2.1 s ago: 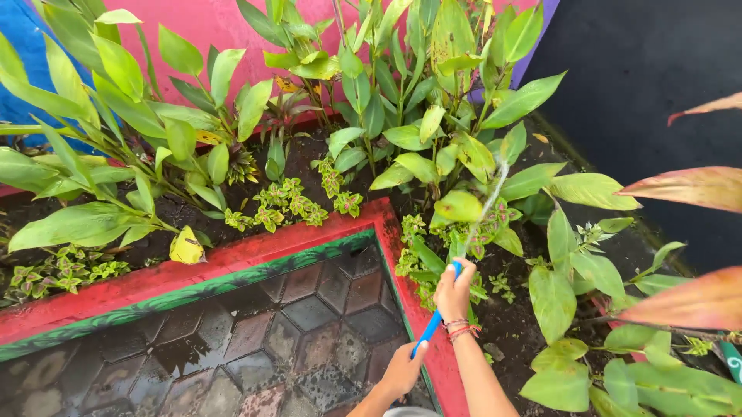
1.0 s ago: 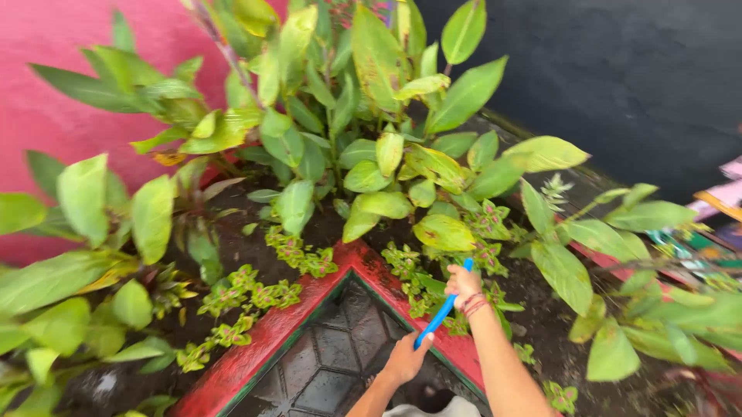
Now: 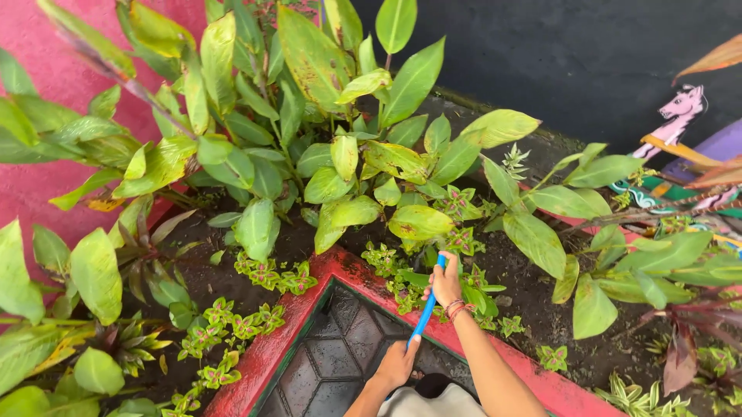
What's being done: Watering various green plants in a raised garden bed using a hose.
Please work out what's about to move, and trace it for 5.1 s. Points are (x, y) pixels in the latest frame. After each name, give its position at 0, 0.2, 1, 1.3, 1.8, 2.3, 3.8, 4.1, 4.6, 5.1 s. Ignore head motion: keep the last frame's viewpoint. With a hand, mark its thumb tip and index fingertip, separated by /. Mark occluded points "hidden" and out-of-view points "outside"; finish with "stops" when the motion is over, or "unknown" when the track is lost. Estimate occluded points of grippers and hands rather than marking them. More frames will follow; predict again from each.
blue garden hose: (427, 314) (420, 315) (466, 321) (470, 330) (448, 324) (455, 305) (482, 246) (500, 232) (503, 222) (474, 203)
left hand: (420, 334)/(404, 356) (412, 338)/(396, 359) (453, 335)/(432, 352) (460, 345)/(438, 361) (441, 339)/(424, 361) (450, 320)/(436, 343) (480, 262)/(472, 283) (497, 245)/(488, 266) (501, 234)/(493, 256) (477, 218)/(475, 241)
right hand: (438, 265)/(438, 253) (433, 268)/(435, 259) (503, 280)/(509, 273) (498, 281)/(504, 273) (469, 270)/(473, 262) (471, 247)/(473, 235) (489, 188)/(489, 179) (518, 174)/(518, 165) (516, 162)/(515, 154) (465, 141)/(463, 130)

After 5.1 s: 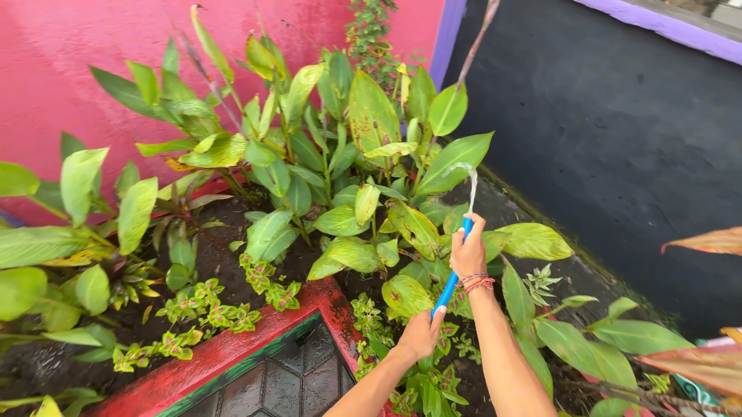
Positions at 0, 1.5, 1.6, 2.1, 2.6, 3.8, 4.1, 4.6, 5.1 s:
blue garden hose: (448, 291) (419, 336) (407, 341) (354, 360) (309, 374) (313, 383) (325, 395) (337, 407) outside
left hand: (446, 307)/(435, 329) (419, 352)/(406, 377) (406, 357)/(393, 383) (355, 379)/(343, 410) (313, 390)/outside (313, 403)/outside outside outside outside
right hand: (461, 229)/(463, 218) (427, 268)/(429, 261) (412, 271)/(414, 263) (349, 283)/(352, 273) (301, 293)/(303, 286) (310, 304)/(314, 296) (324, 323)/(329, 317) (355, 346)/(360, 339) (345, 366)/(348, 361)

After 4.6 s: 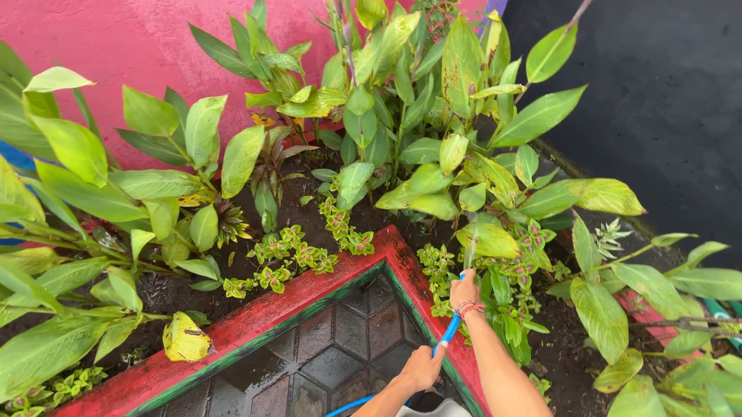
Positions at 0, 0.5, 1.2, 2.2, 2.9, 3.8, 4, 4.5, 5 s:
blue garden hose: (452, 328) (448, 341) (462, 393) outside outside outside outside outside outside
left hand: (447, 341)/(431, 362) (441, 353)/(440, 377) (457, 392)/(426, 397) outside outside outside outside outside outside
right hand: (458, 280)/(461, 275) (447, 298)/(448, 295) (483, 358)/(486, 354) outside outside outside outside outside outside

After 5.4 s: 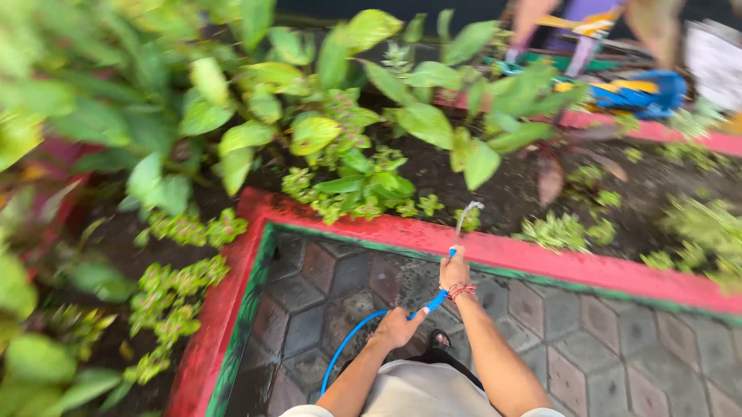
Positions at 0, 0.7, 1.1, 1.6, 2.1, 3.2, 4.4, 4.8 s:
blue garden hose: (436, 302) (448, 315) (417, 306) (439, 313) (421, 305) (431, 311) stops
left hand: (428, 308)/(401, 324) (440, 321)/(414, 335) (410, 316)/(395, 342) (433, 319)/(410, 340) (415, 314)/(399, 340) (425, 318)/(404, 340) stops
right hand: (449, 257)/(452, 251) (466, 271)/(469, 266) (420, 258)/(423, 251) (451, 265)/(455, 259) (426, 256)/(428, 247) (442, 262)/(445, 255) (438, 261)/(441, 254) (434, 258)/(437, 250)

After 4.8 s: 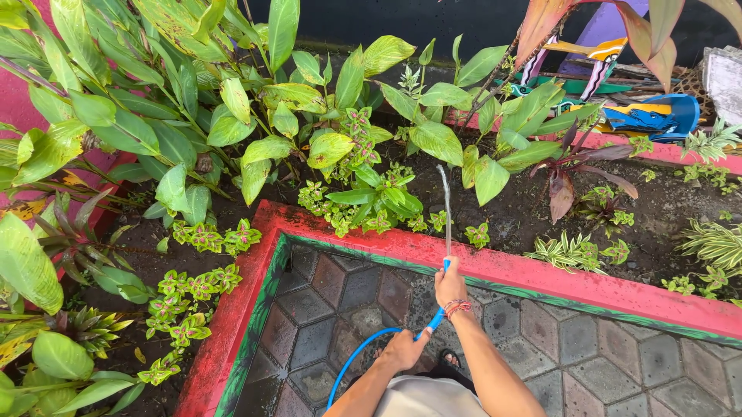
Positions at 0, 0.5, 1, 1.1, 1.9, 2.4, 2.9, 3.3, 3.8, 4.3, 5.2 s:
blue garden hose: (436, 320) (437, 319) (436, 318) (435, 319) (440, 319) (466, 313) (485, 312) (484, 311) (517, 300) (532, 300) (537, 292)
left hand: (431, 326)/(411, 350) (431, 327)/(412, 351) (431, 326)/(413, 349) (430, 326)/(413, 350) (436, 327)/(420, 353) (463, 322)/(448, 347) (484, 319)/(471, 343) (481, 318)/(470, 347) (519, 308)/(509, 336) (535, 308)/(525, 339) (543, 298)/(533, 330)
right hand: (442, 270)/(445, 262) (442, 270)/(445, 262) (438, 268)/(442, 262) (435, 269)/(438, 261) (435, 269)/(437, 261) (455, 268)/(456, 259) (470, 267)/(470, 255) (467, 266)/(467, 255) (496, 258)/(492, 246) (509, 258)/(507, 251) (512, 248)/(509, 240)

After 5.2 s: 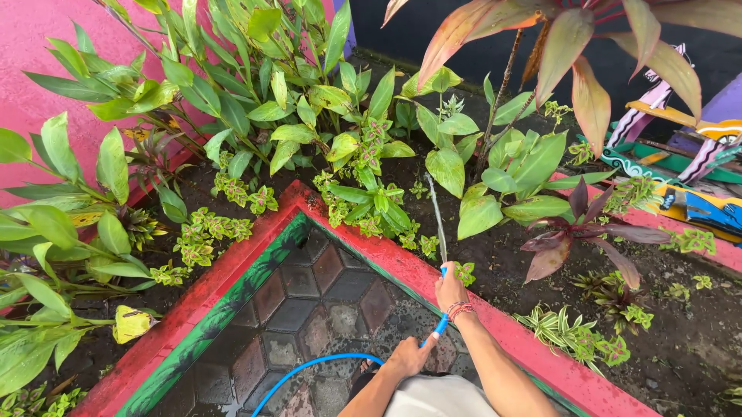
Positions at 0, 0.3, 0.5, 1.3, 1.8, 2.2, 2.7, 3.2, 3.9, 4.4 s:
blue garden hose: (442, 326) (441, 319) (440, 320) (444, 312) (443, 311) (445, 311) (446, 303) (440, 301) (410, 285) (387, 285)
left hand: (438, 331)/(416, 356) (439, 325)/(418, 353) (438, 327)/(417, 352) (441, 318)/(425, 344) (442, 317)/(423, 341) (444, 317)/(423, 339) (444, 308)/(425, 333) (438, 305)/(421, 331) (409, 291)/(390, 313) (386, 290)/(373, 317)
right hand: (440, 278)/(442, 269) (439, 270)/(442, 263) (437, 271)/(439, 263) (439, 262)/(441, 253) (438, 262)/(440, 254) (440, 261)/(442, 254) (440, 255)/(442, 247) (433, 252)/(435, 243) (407, 240)/(408, 231) (382, 239)/(383, 230)

